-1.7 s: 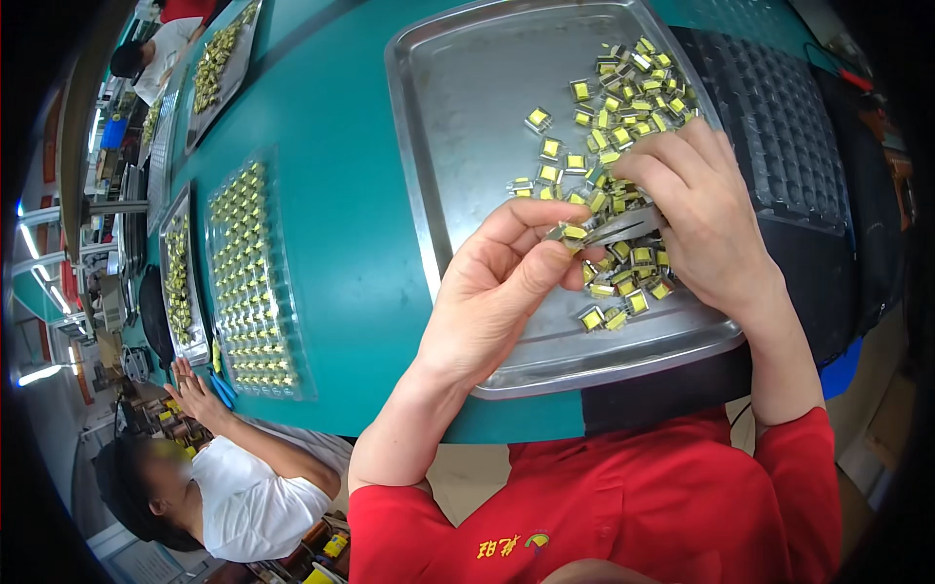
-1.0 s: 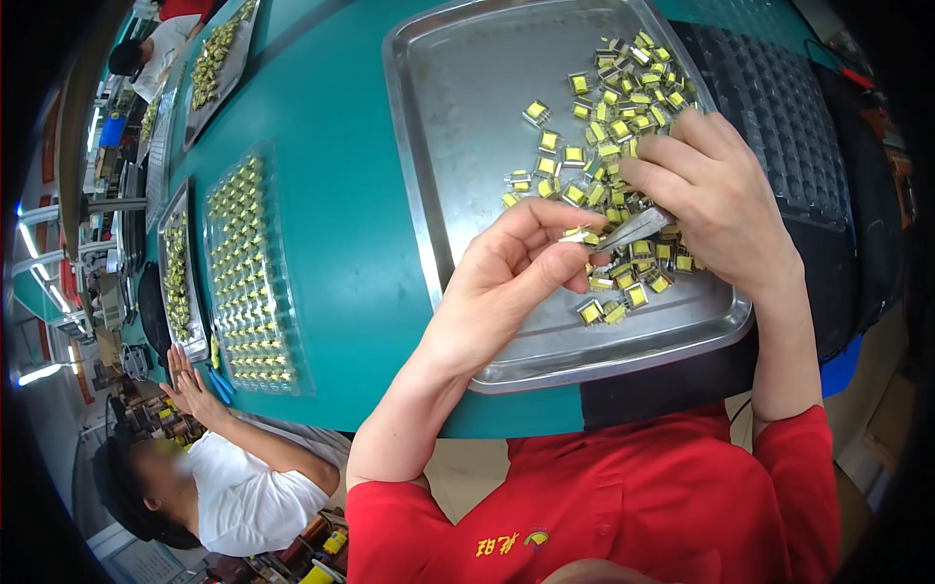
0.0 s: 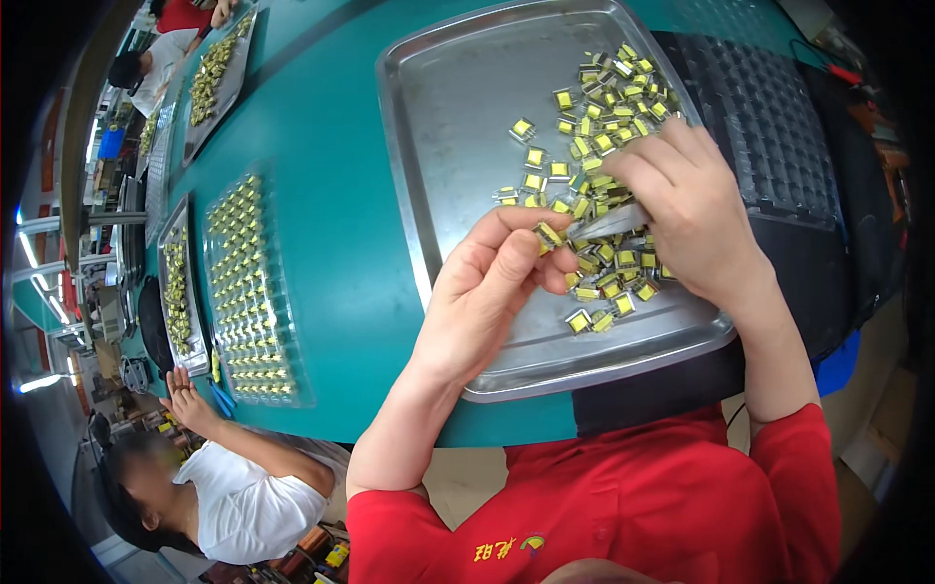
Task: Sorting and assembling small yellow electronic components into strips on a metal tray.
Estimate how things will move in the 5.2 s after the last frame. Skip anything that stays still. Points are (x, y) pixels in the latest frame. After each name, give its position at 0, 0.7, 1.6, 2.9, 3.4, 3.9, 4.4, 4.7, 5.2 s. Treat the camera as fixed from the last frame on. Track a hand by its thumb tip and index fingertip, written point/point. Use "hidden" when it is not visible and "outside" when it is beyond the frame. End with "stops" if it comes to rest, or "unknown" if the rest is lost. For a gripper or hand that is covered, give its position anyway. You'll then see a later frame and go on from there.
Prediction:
metal needle-nose pliers: (618, 220) (607, 232) (608, 227) (611, 233) (624, 210) (631, 207) (637, 199) (639, 199) (644, 194)
left hand: (525, 226)/(565, 218) (533, 234)/(569, 222) (527, 242)/(560, 230) (531, 243)/(576, 227) (528, 233)/(567, 212) (546, 242)/(574, 209) (555, 253)/(570, 216) (565, 258)/(579, 216) (570, 252)/(576, 210)
right hand: (641, 190)/(621, 167) (637, 204)/(617, 177) (632, 205)/(603, 176) (635, 209)/(600, 190) (658, 198)/(615, 176) (667, 197)/(628, 173) (671, 195)/(629, 168) stops

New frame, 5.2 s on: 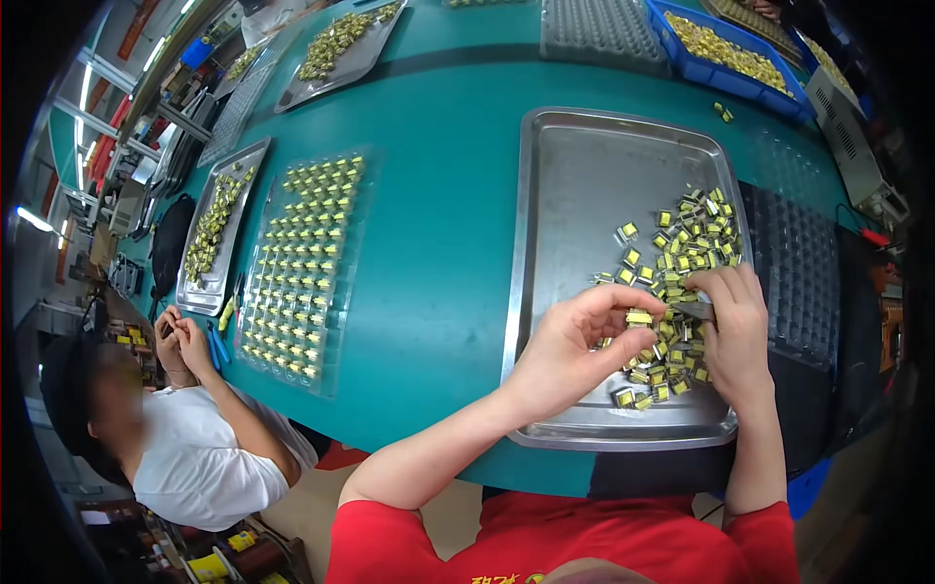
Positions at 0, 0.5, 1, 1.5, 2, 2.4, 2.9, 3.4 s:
metal needle-nose pliers: (698, 310) (690, 306) (681, 309) (670, 321) (664, 332) (670, 335) (696, 294) (685, 291)
small yellow transformer component: (638, 318) (640, 301) (660, 318) (668, 319) (668, 331) (669, 338) (572, 246) (465, 187)
left hand: (644, 338)/(656, 307) (622, 308)/(632, 282) (634, 321)/(636, 299) (639, 322)/(647, 308) (635, 314)/(653, 321) (644, 324)/(653, 330) (561, 251)/(561, 227) (466, 191)/(458, 174)
right hand: (719, 315)/(700, 285) (715, 308)/(696, 281) (708, 306)/(694, 284) (701, 310)/(690, 286) (691, 315)/(682, 290) (688, 313)/(684, 294) (721, 286)/(707, 267) (712, 286)/(701, 266)

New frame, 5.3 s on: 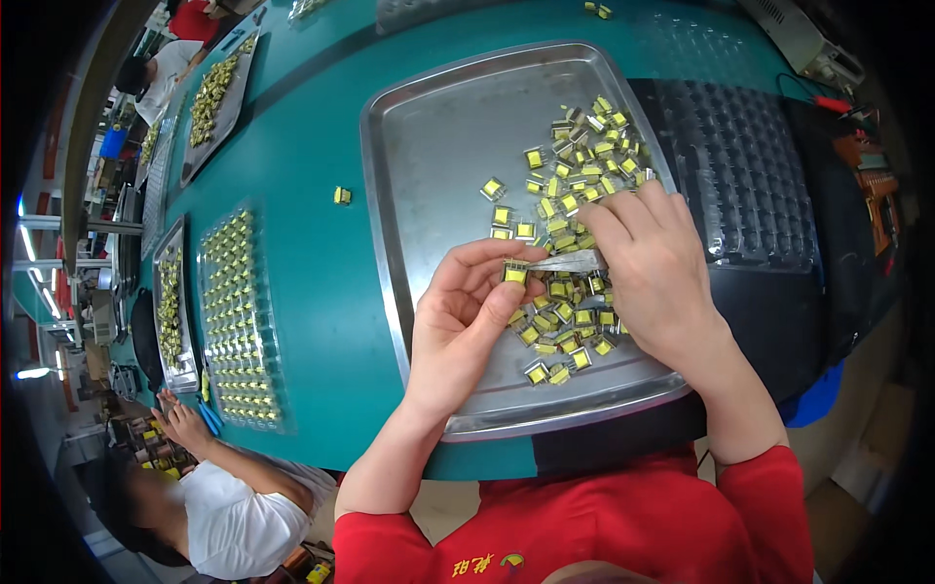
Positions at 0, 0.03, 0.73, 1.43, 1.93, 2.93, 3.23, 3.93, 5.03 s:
left hand: (516, 285)/(513, 241) (516, 285)/(514, 241) (521, 290)/(515, 246) (515, 283)/(517, 249) (512, 283)/(533, 247) (506, 278)/(538, 255) (506, 277)/(538, 257) (506, 279)/(534, 256) (525, 291)/(526, 249)
right hand: (612, 247)/(590, 217) (613, 247)/(592, 217) (603, 252)/(586, 229) (602, 258)/(584, 237) (615, 243)/(594, 221) (619, 238)/(595, 216) (608, 243)/(594, 224) (604, 249)/(594, 236) (617, 240)/(606, 225)

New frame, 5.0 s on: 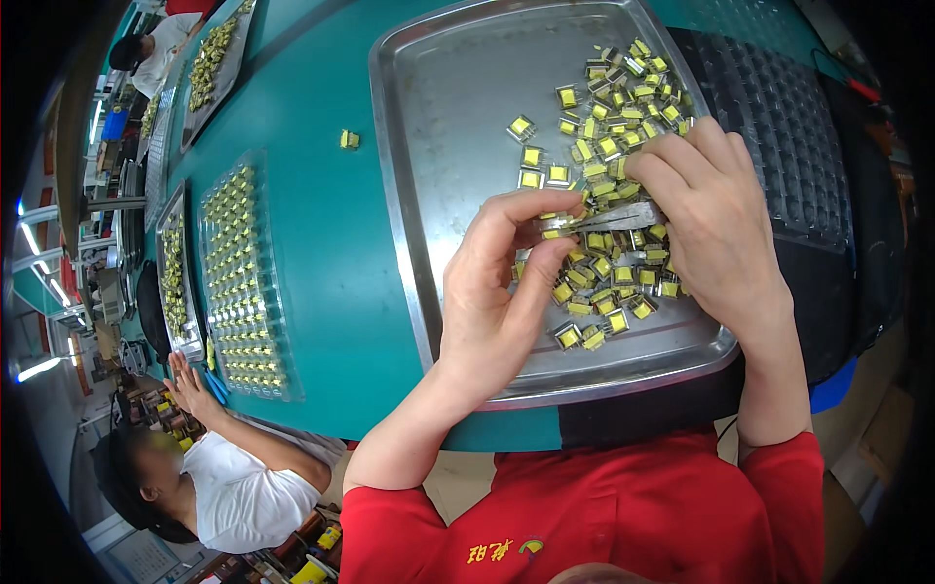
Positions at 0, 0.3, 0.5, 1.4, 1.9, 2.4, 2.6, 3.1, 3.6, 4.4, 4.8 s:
metal needle-nose pliers: (628, 216) (626, 217) (622, 221) (609, 226) (620, 220) (619, 211) (631, 209) (628, 212) (630, 205) (615, 205) (599, 203)
small yellow transformer component: (557, 226) (553, 223) (554, 224) (549, 228) (542, 232) (538, 223) (545, 222) (550, 227) (554, 219) (525, 218) (491, 206)
left hand: (559, 242)/(561, 194) (558, 239)/(559, 195) (555, 238)/(559, 197) (538, 241)/(553, 208) (538, 245)/(548, 213) (533, 232)/(542, 186) (531, 225)/(547, 181) (520, 214)/(562, 193) (543, 220)/(564, 191) (534, 234)/(533, 193) (499, 221)/(495, 177)
right hand: (662, 191)/(650, 174) (659, 192)/(648, 174) (656, 194)/(642, 173) (650, 208)/(635, 182) (654, 198)/(644, 180) (652, 193)/(636, 167) (660, 188)/(641, 160) (667, 192)/(639, 164) (670, 190)/(641, 160) (648, 191)/(630, 159) (639, 190)/(627, 172)

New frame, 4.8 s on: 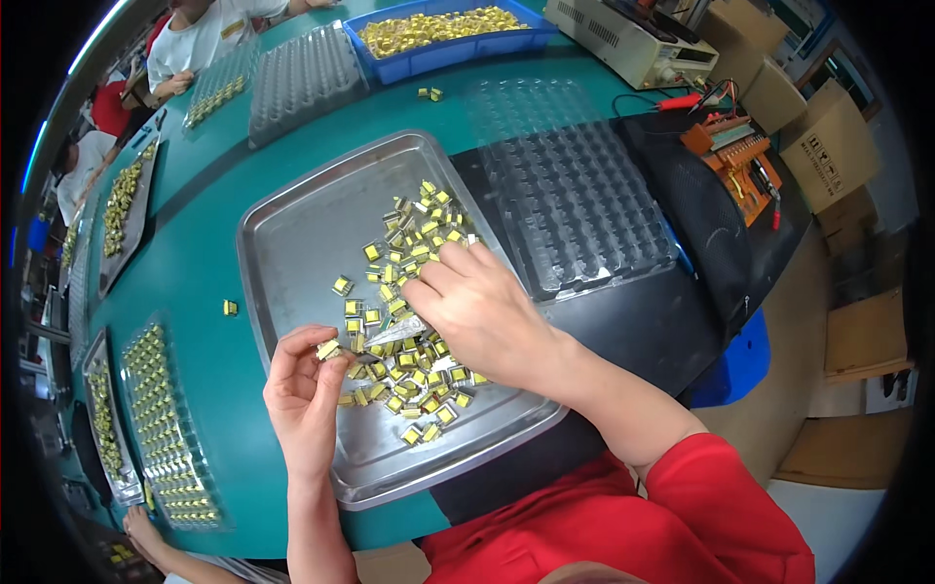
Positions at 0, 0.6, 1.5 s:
small yellow transformer component: (329, 349) (291, 324) (232, 314)
left hand: (337, 359)/(327, 327) (290, 333)/(284, 312) (232, 314)/(220, 302)

